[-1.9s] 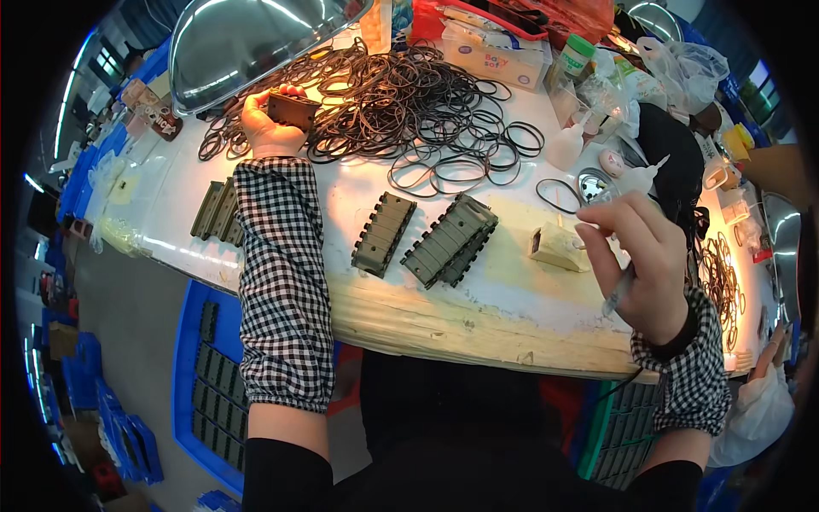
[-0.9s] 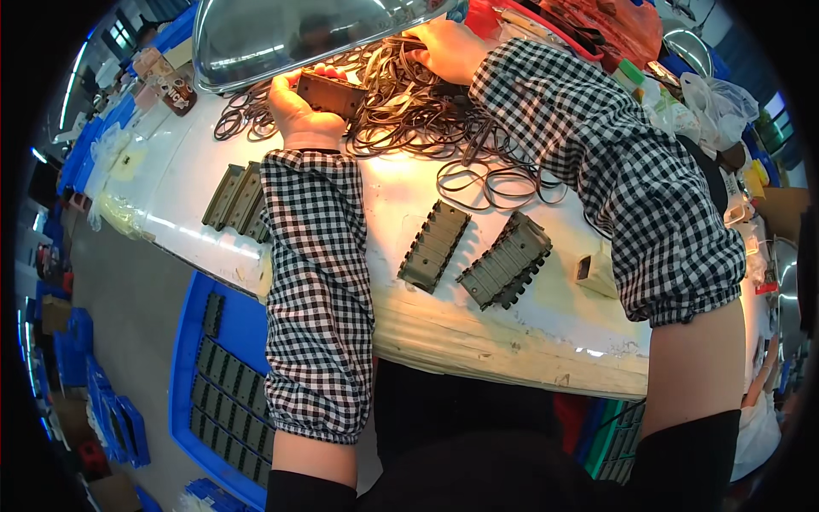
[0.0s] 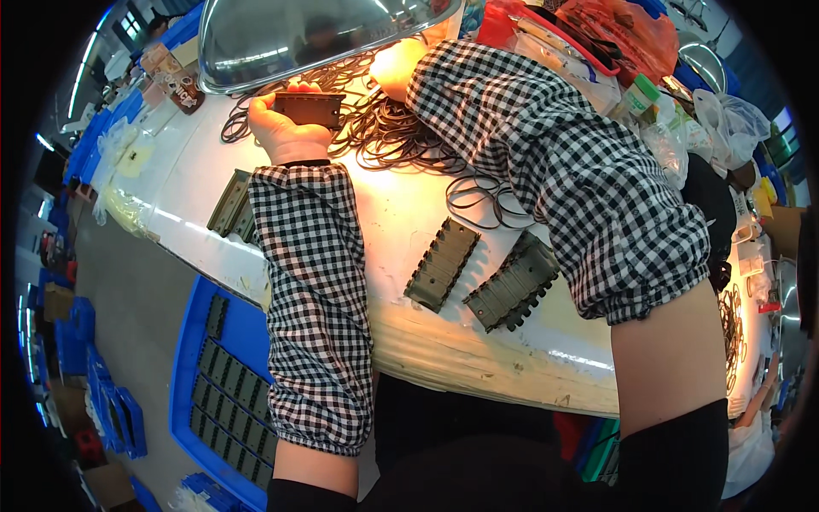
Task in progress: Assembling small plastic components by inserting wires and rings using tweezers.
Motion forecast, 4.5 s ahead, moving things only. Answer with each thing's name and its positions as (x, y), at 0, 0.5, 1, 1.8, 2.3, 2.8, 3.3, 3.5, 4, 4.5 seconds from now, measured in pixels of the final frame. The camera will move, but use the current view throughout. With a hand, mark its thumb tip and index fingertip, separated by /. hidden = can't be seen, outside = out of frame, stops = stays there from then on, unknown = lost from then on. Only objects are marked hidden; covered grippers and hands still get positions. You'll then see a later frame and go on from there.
olive green toy tank chassis: (308, 109) (306, 112) (308, 113) (338, 113) (339, 110) (344, 107) (339, 106) (342, 109) (471, 369) (520, 435)
metal tweezers: (405, 90) (406, 89) (408, 87) (422, 90) (441, 78) (461, 80) (490, 58) (579, 66) (682, 313) (665, 350)
black rubber track loop: hidden hidden hidden hidden hidden hidden hidden (535, 124) (611, 342) (595, 379)
left hand: (269, 93)/(281, 88) (265, 97)/(279, 91) (270, 97)/(281, 91) (301, 94)/(317, 96) (297, 89)/(312, 87) (305, 84)/(319, 82) (300, 84)/(314, 82) (305, 86)/(318, 81) (437, 325)/(480, 305) (501, 421)/(563, 367)
right hand: (387, 83)/(387, 86) (358, 101)/(334, 95) (431, 74)/(411, 66) (434, 92)/(421, 83) (448, 79)/(437, 75) (472, 74)/(452, 61) (473, 73)/(469, 66) (520, 101)/(521, 104) (632, 333)/(602, 334) (626, 363)/(602, 360)

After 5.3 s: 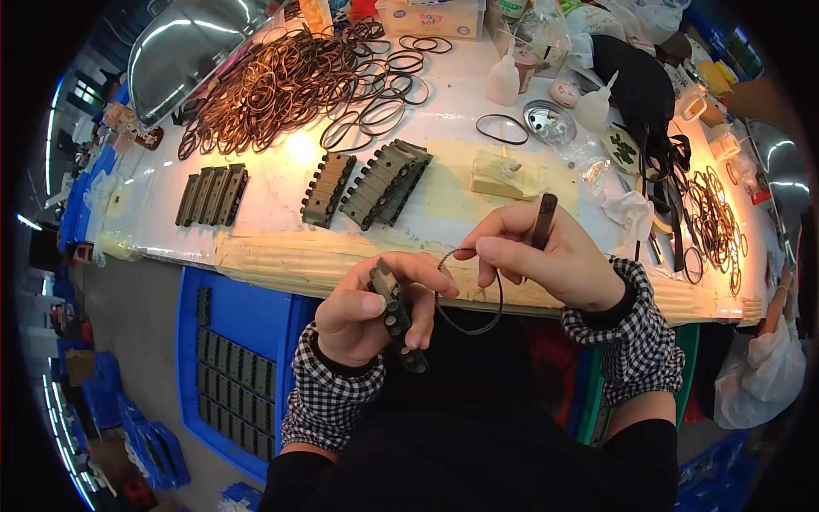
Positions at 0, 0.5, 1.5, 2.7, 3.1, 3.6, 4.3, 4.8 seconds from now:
olive green toy tank chassis: (397, 316) (412, 281) (424, 253) (429, 250) (425, 248) (437, 268) (446, 266) (448, 267)
metal tweezers: (541, 230) (550, 229) (519, 248) (511, 232) (517, 233) (505, 267) (484, 290) (477, 297)
black rubber track loop: (468, 292) (484, 252) (443, 245) (462, 253) (457, 240) (459, 270) (458, 285) (459, 286)
left hand: (362, 302)/(440, 280) (392, 258)/(422, 221) (430, 264)/(402, 208) (444, 267)/(393, 208) (437, 263)/(396, 204) (418, 253)/(441, 218) (433, 264)/(454, 235) (433, 262)/(456, 234)
right hand: (478, 243)/(472, 263) (492, 240)/(482, 244) (450, 247)/(451, 242) (456, 250)/(462, 256) (458, 240)/(464, 234) (458, 242)/(452, 226) (451, 247)/(458, 238) (453, 250)/(460, 242)

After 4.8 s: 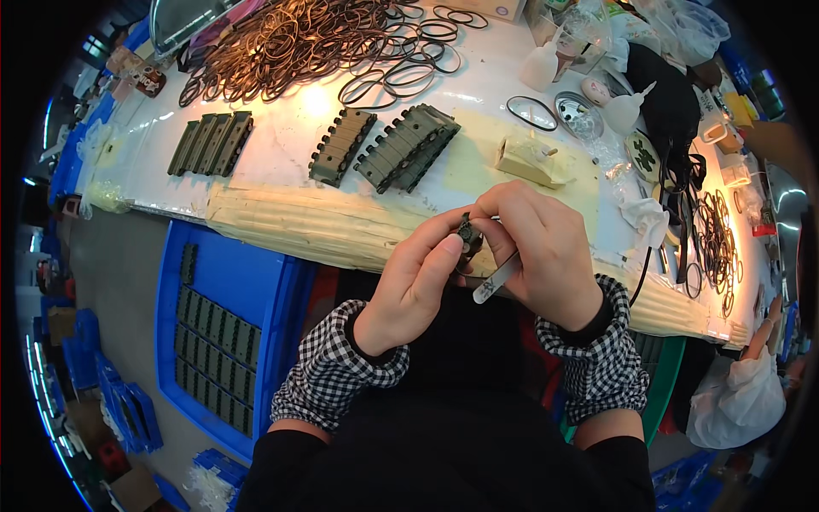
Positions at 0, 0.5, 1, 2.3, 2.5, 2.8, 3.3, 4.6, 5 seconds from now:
olive green toy tank chassis: (467, 243) (465, 246) (436, 214) (448, 243) (457, 263) (442, 261) (459, 242) (440, 215) (441, 217)
metal tweezers: (498, 278) (495, 285) (492, 284) (548, 228) (552, 227) (528, 245) (498, 277) (457, 328) (441, 339)
black rubber track loop: (479, 265) (477, 265) (472, 198) (483, 198) (497, 199) (486, 235) (476, 254) (478, 216) (478, 222)
left hand: (455, 236)/(478, 210) (454, 239)/(478, 213) (453, 235)/(403, 164) (446, 243)/(424, 172) (447, 252)/(457, 193) (442, 233)/(464, 194) (448, 239)/(465, 201) (441, 226)/(440, 182) (430, 221)/(439, 181)
right hand: (478, 226)/(488, 217) (484, 241)/(484, 219) (464, 235)/(478, 223) (496, 204)/(498, 186) (497, 200)/(494, 168) (490, 212)/(492, 197) (477, 229)/(487, 220) (445, 279)/(450, 269) (448, 281)/(443, 269)

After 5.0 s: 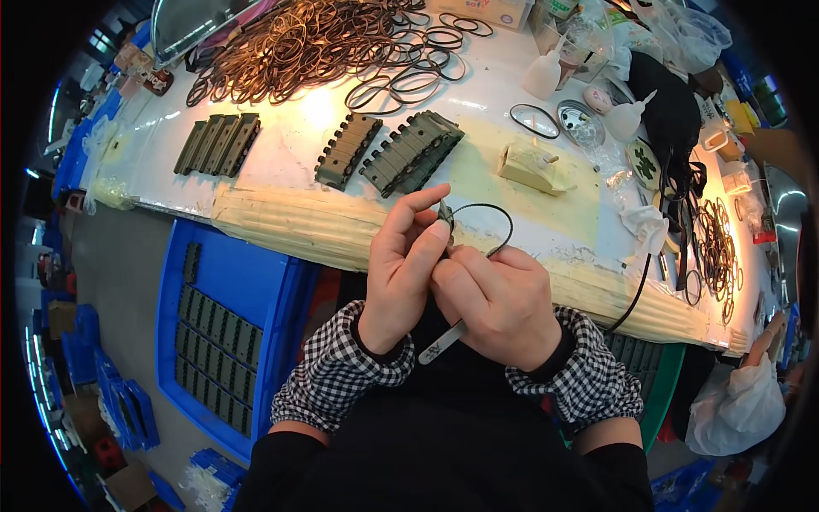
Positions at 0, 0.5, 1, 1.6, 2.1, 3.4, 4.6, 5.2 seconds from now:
olive green toy tank chassis: (445, 223) (438, 217) (433, 219) (440, 269) (451, 280) (451, 293) (454, 289) (456, 279)
metal tweezers: (443, 342) (445, 323) (431, 336) (532, 299) (523, 301) (530, 310) (521, 316) (516, 315)
black rubber track loop: (481, 228) (478, 210) (473, 225) (486, 252) (479, 288) (482, 296) (481, 294) (483, 288)
left hand: (435, 226)/(444, 188) (427, 220)/(435, 185) (437, 222)/(439, 192) (455, 247)/(467, 213) (465, 262)/(481, 230) (474, 275)/(486, 251) (466, 261)/(489, 240) (455, 241)/(482, 222)
right hand: (451, 285)/(446, 273) (446, 259)/(452, 253) (440, 268)/(456, 280) (483, 241)/(488, 209) (487, 252)/(485, 237) (493, 273)/(493, 250) (494, 270)/(492, 250) (489, 258)/(485, 240)

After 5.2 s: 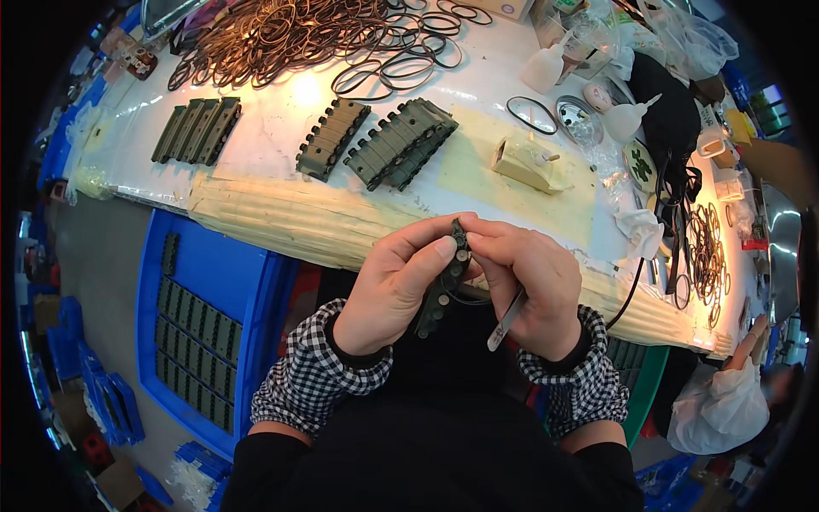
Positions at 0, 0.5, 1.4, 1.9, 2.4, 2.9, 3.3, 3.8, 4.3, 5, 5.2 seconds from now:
olive green toy tank chassis: (444, 279) (443, 288) (447, 298) (447, 296) (444, 294) (446, 298) (447, 297) (443, 297) (444, 292) (458, 254) (461, 257)
metal tweezers: (507, 320) (532, 301) (508, 329) (511, 330) (533, 314) (518, 327) (514, 328) (516, 328) (511, 335) (479, 369) (480, 362)
black rubber track loop: (472, 289) (479, 283) (475, 302) (474, 301) (478, 300) (476, 303) (474, 304) (472, 301) (473, 299) (450, 300) (449, 304)
left hand: (444, 239)/(473, 218) (458, 258)/(476, 224) (473, 279)/(483, 242) (472, 268)/(482, 234) (468, 279)/(482, 241) (473, 286)/(483, 249) (475, 278)/(485, 246) (467, 274)/(483, 244) (464, 267)/(479, 224) (446, 278)/(451, 196) (445, 272)/(449, 205)
right hand: (479, 257)/(477, 240) (488, 257)/(485, 237) (482, 262)/(484, 250) (484, 269)/(486, 254) (487, 264)/(490, 247) (486, 260)/(492, 252) (481, 264)/(488, 254) (482, 265)/(486, 255) (479, 270)/(477, 253) (477, 303)/(462, 269) (481, 299)/(467, 264)

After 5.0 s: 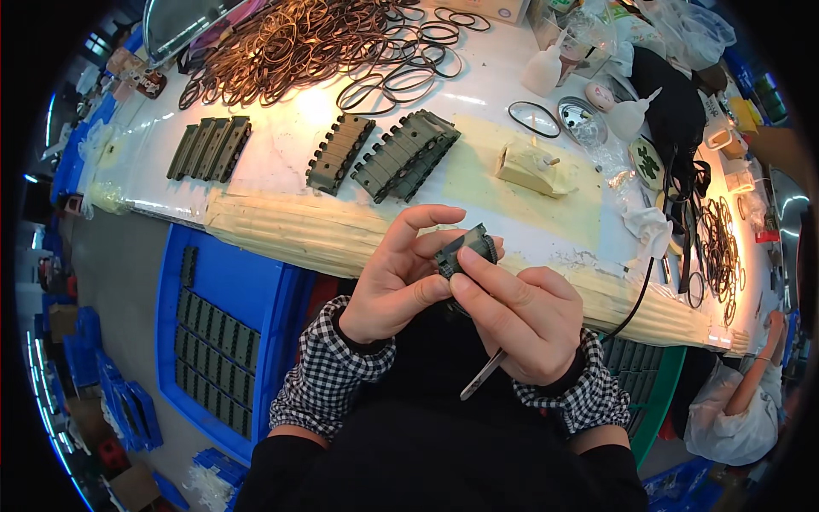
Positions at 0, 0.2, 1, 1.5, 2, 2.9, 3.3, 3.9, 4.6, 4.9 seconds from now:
olive green toy tank chassis: (462, 262) (465, 265) (462, 270) (462, 270) (460, 276) (461, 276) (453, 251) (457, 240) (462, 223) (464, 223)
metal tweezers: (484, 374) (485, 367) (470, 373) (470, 371) (526, 320) (511, 308) (527, 322) (528, 344) (528, 309) (505, 335)
black rubber track loop: (456, 307) (454, 311) (447, 308) (446, 308) (479, 286) (479, 272) (482, 243) (478, 239) (477, 225) (479, 224)
left hand: (450, 285)/(455, 205) (450, 280)/(454, 214) (445, 275)/(455, 215) (444, 274)/(460, 212) (471, 267)/(464, 221) (460, 254)/(466, 220) (451, 219)/(453, 198) (456, 208)/(461, 185) (463, 192)/(467, 170) (465, 192)/(468, 168)
right hand: (482, 310)/(466, 276) (486, 305)/(470, 272) (486, 304)/(467, 272) (481, 302)/(461, 273) (486, 268)/(482, 249) (489, 258)/(482, 236) (496, 272)/(493, 257) (490, 294)/(488, 279) (482, 282)/(489, 270) (482, 284)/(485, 276)

